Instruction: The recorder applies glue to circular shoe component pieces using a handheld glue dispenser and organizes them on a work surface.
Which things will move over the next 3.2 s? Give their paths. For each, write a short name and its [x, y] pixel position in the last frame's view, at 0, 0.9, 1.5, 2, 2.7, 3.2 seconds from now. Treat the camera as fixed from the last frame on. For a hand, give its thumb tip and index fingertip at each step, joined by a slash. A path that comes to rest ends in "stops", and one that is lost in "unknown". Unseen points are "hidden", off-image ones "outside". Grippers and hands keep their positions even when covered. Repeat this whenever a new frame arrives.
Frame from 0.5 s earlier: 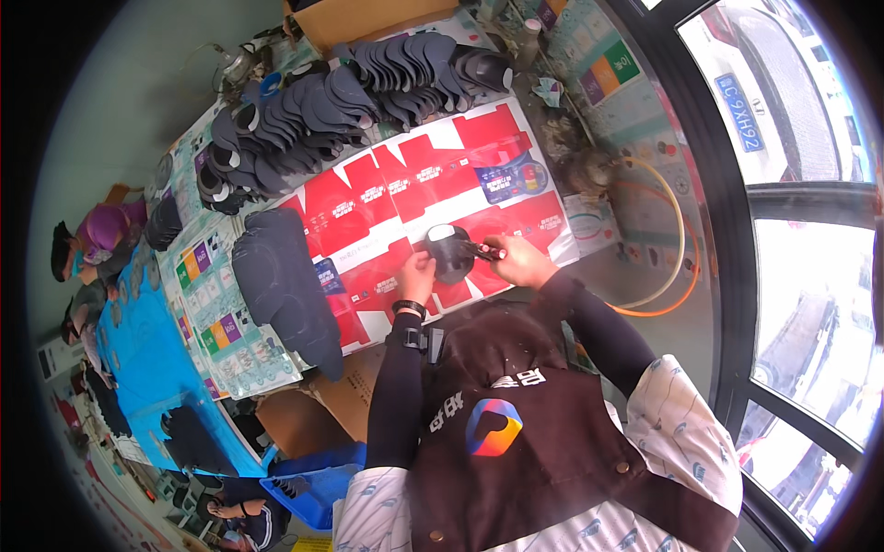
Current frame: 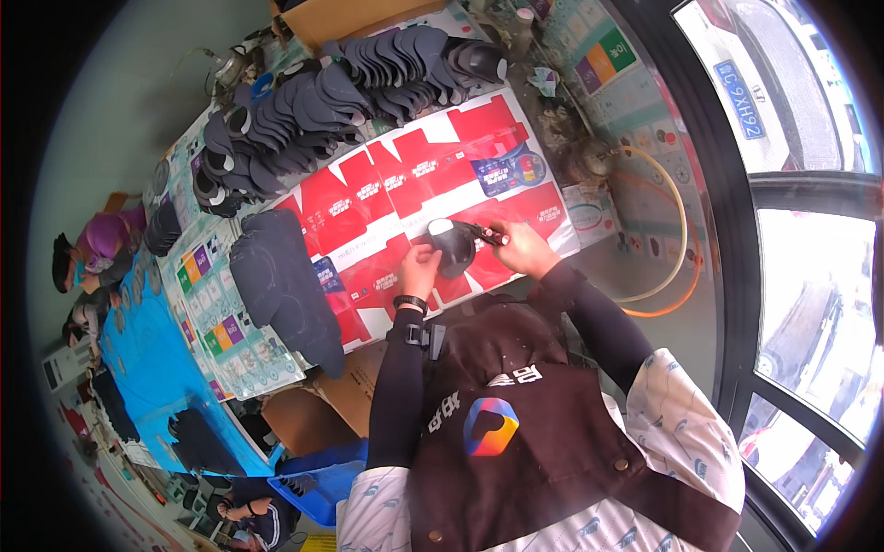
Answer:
black handheld glue dispenser: [486, 235] [488, 246] [490, 267] [494, 263] [473, 243] [465, 238]
left hand: [438, 251]/[430, 249] [438, 250]/[430, 247] [436, 251]/[428, 248] [441, 250]/[431, 246] [414, 252]/[414, 248] [406, 256]/[408, 254]
right hand: [491, 237]/[491, 236] [489, 250]/[486, 248] [495, 272]/[488, 265] [508, 266]/[501, 260] [472, 251]/[472, 241] [471, 236]/[465, 235]

